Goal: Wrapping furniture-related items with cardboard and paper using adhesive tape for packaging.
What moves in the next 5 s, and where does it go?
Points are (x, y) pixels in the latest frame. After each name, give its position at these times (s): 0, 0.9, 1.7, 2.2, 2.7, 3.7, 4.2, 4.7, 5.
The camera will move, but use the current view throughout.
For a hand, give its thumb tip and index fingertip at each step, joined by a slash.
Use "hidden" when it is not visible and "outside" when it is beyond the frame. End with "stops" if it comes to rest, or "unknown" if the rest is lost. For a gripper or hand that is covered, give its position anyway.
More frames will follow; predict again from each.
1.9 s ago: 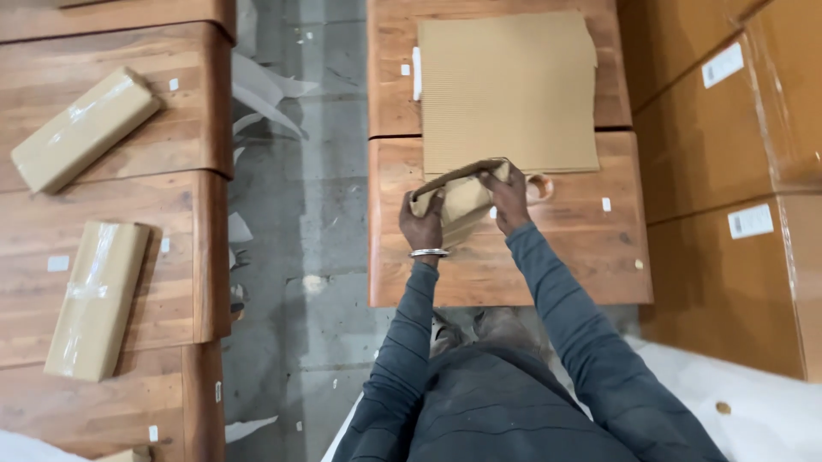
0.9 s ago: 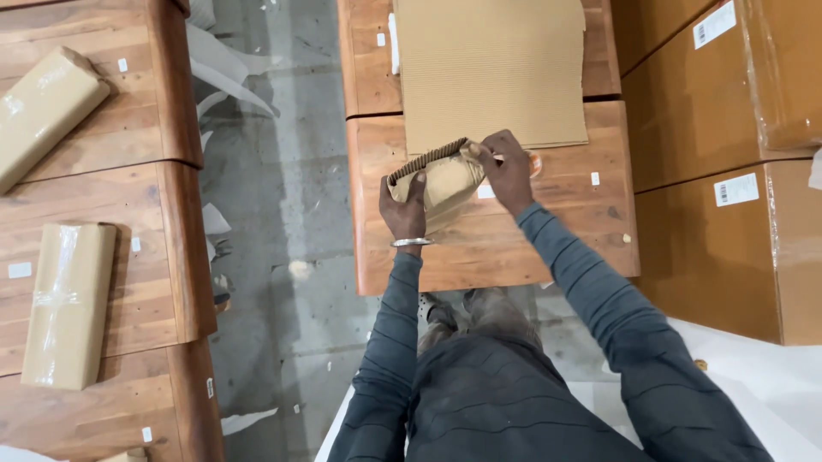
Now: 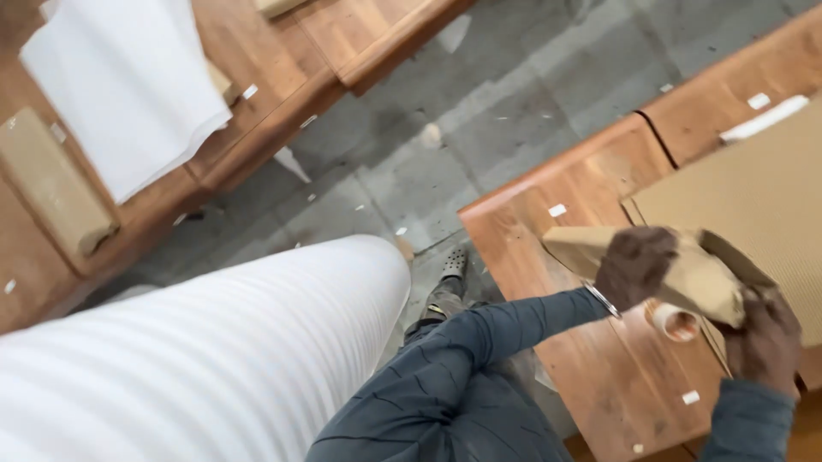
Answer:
cardboard-wrapped package: (674, 269) (702, 279) (698, 276) (710, 283) (729, 283) (789, 276) (722, 270) (754, 240) (754, 240)
roll of clear tape: (676, 321) (676, 321) (676, 321) (676, 321) (677, 321) (680, 321) (736, 183) stops
left hand: (670, 251)/(667, 232) (677, 279)/(681, 256) (689, 237)/(722, 238) (691, 283)/(713, 256) (666, 284)/(702, 258) (677, 264)/(709, 262) (657, 284)/(676, 283) (754, 158)/(760, 152) (752, 154)/(745, 158)
right hand: (716, 293)/(728, 274) (739, 289)/(732, 277) (749, 276)/(759, 262) (763, 282)/(744, 280) (665, 300)/(726, 238) (661, 328)/(662, 317) (705, 212)/(708, 201) (700, 207)/(704, 196) (723, 200)/(738, 182)

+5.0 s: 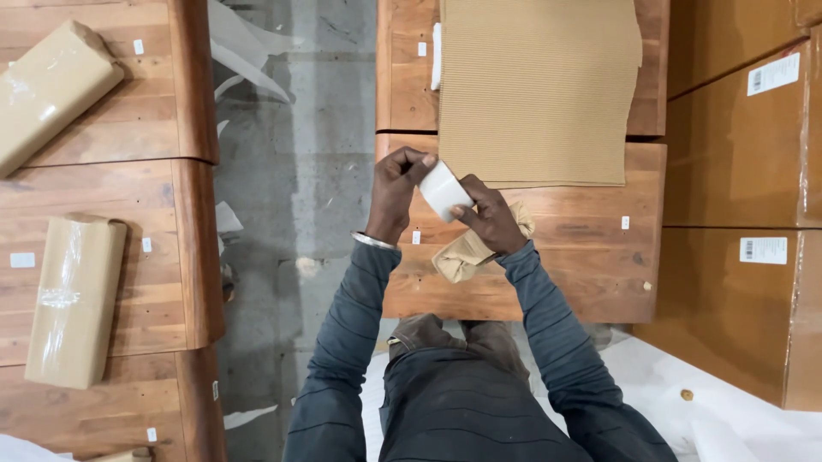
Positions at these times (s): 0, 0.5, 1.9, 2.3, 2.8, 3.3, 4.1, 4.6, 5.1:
cardboard-wrapped package: (478, 248) (478, 248) (516, 214) (569, 210) (596, 225) (546, 295) (543, 306) (544, 318) (540, 319)
roll of clear tape: (444, 191) (467, 200) (533, 254) (528, 248) hidden hidden hidden hidden hidden
left hand: (432, 159)/(434, 162) (421, 175)/(420, 182) (468, 242)/(461, 222) (522, 217)/(480, 175) (558, 285)/(522, 251) (498, 233)/(480, 226) (497, 229)/(482, 235) (509, 240)/(489, 241) (504, 235)/(476, 231)
right hand: (451, 208)/(447, 182) (480, 231)/(466, 218) (505, 244)/(492, 246) (499, 268)/(511, 245) (480, 275)/(483, 271) (518, 316)/(518, 312) (617, 282)/(602, 272) (544, 329)/(531, 320) (536, 250)/(504, 276)

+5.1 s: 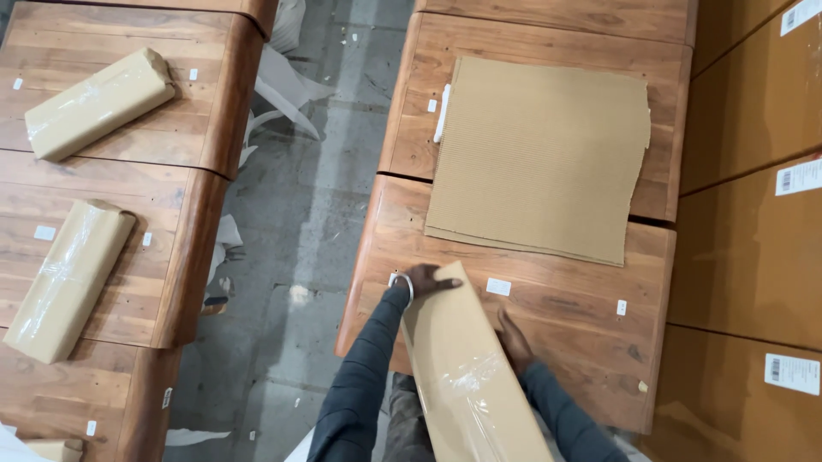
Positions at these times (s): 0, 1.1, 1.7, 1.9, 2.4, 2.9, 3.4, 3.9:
cardboard-wrapped package: (467, 372) (476, 326) (468, 344) (465, 347) (459, 310) (426, 269) (408, 269) (421, 281)
roll of clear tape: hidden (461, 281) (464, 292) (462, 315) (449, 364) (434, 295) (445, 320) hidden
left hand: (461, 284)/(443, 278) (458, 351)/(466, 317) (447, 367)/(451, 331) (449, 362)/(451, 331) (430, 326)/(434, 297) (388, 258)/(391, 218) (357, 225)/(354, 209) (384, 251)/(375, 220)
right hand: (500, 309)/(467, 331) (462, 286)/(449, 268) (453, 268)/(451, 254) (457, 278)/(452, 276) (452, 343)/(443, 338) (429, 313)/(431, 304) (439, 318)/(439, 316) (448, 316)/(455, 318)

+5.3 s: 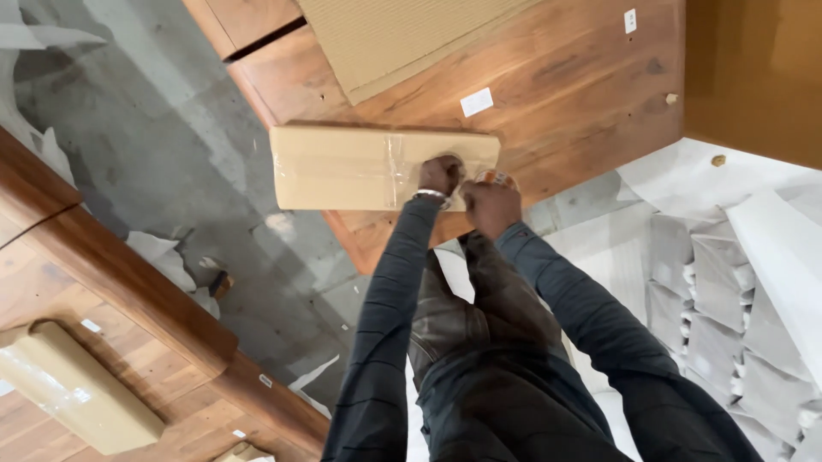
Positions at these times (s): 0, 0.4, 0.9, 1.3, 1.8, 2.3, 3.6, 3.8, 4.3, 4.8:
cardboard-wrapped package: (385, 168) (397, 166) (414, 175) (526, 161) (466, 109) stops
roll of clear tape: (496, 185) (533, 180) (530, 163) (634, 123) (426, 223) (237, 318) outside outside stops
stack of corrugated cardboard sheets: (405, 31) (405, 31) (405, 31) (405, 31) (405, 31) (405, 31) (405, 31) (405, 31) outside outside
left hand: (459, 170)/(460, 165) (461, 162)/(454, 142) (328, 170)/(299, 173) (435, 197)/(420, 192) (414, 232)/(424, 224) (215, 384)/(190, 363) (220, 35)/(213, 5) outside outside outside
right hand: (468, 198)/(467, 198) (522, 171)/(532, 158) (503, 166)/(523, 153) (603, 133)/(628, 110) (436, 242)/(430, 239) (234, 364)/(212, 357) unknown

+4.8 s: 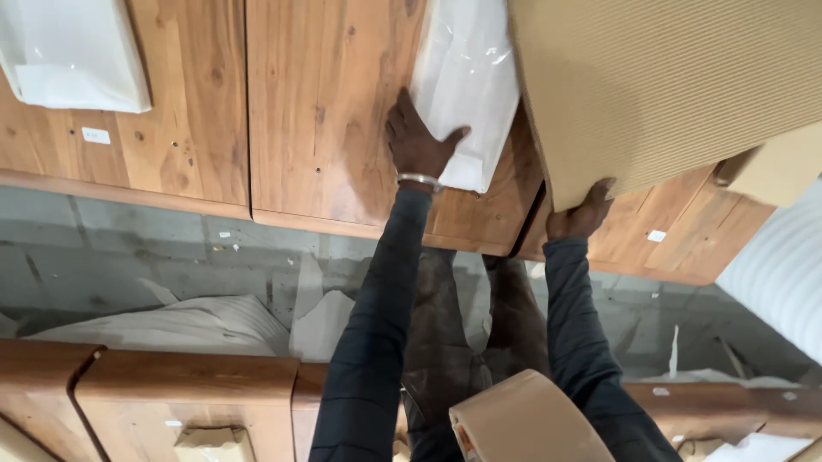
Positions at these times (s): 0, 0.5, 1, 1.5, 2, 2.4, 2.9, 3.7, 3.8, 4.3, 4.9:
stack of corrugated cardboard sheets: (661, 77) (661, 84) (665, 85) (699, 82) (703, 80) (553, 110) (553, 140) stops
white foam-wrapped panel: (465, 83) (462, 80) (455, 82) (450, 85) (422, 85) (320, 173) (276, 222) (490, 153) (514, 136) (538, 93) (534, 100)
left hand: (470, 132)/(410, 89) (438, 133)/(400, 125) (423, 165)/(403, 171) (424, 169)/(415, 165) (353, 179)/(361, 169) (226, 262)/(236, 250) (181, 312)/(193, 304) (361, 137)/(335, 123) (410, 97)/(384, 81) (412, 86)/(378, 54) (412, 137)/(386, 112)
right hand: (609, 182)/(609, 165) (615, 187)/(605, 165) (596, 186)/(582, 170) (594, 196)/(584, 182) (595, 199)/(594, 179) (444, 190)/(440, 186) (295, 237)/(298, 226) (496, 193)/(491, 174) (528, 171)/(517, 153) (565, 167)/(563, 163) (640, 97)/(652, 101)

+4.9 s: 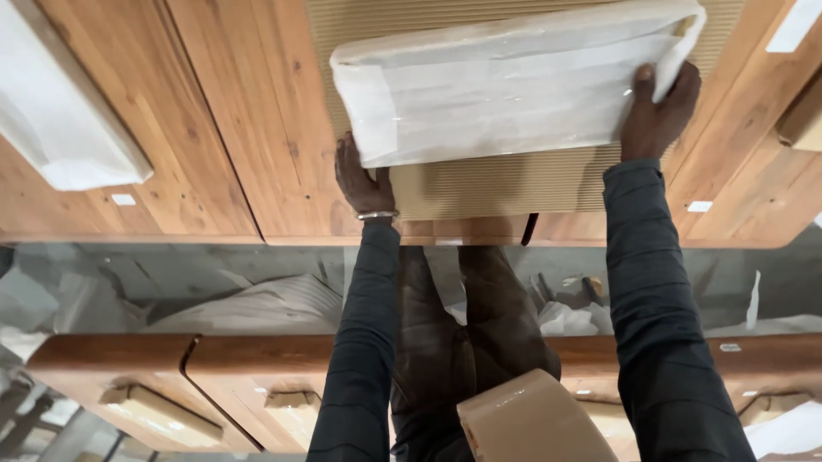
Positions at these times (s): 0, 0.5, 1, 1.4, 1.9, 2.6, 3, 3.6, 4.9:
single corrugated cardboard sheet: hidden hidden hidden hidden hidden hidden hidden (506, 164) (482, 81)
left hand: (383, 156)/(349, 139) (385, 147)/(355, 132) (380, 135)/(350, 121) (379, 140)/(348, 124) (388, 136)/(353, 119) (403, 151)/(353, 124) (435, 220)/(421, 179) (435, 213)/(423, 184) (483, 144)/(470, 95)
right hand: (642, 65)/(662, 62) (667, 59)/(669, 68) (647, 73)/(676, 54) (645, 73)/(678, 44) (651, 69)/(666, 52) (642, 84)/(697, 56) (508, 181)/(524, 155) (535, 199)/(532, 189) unknown

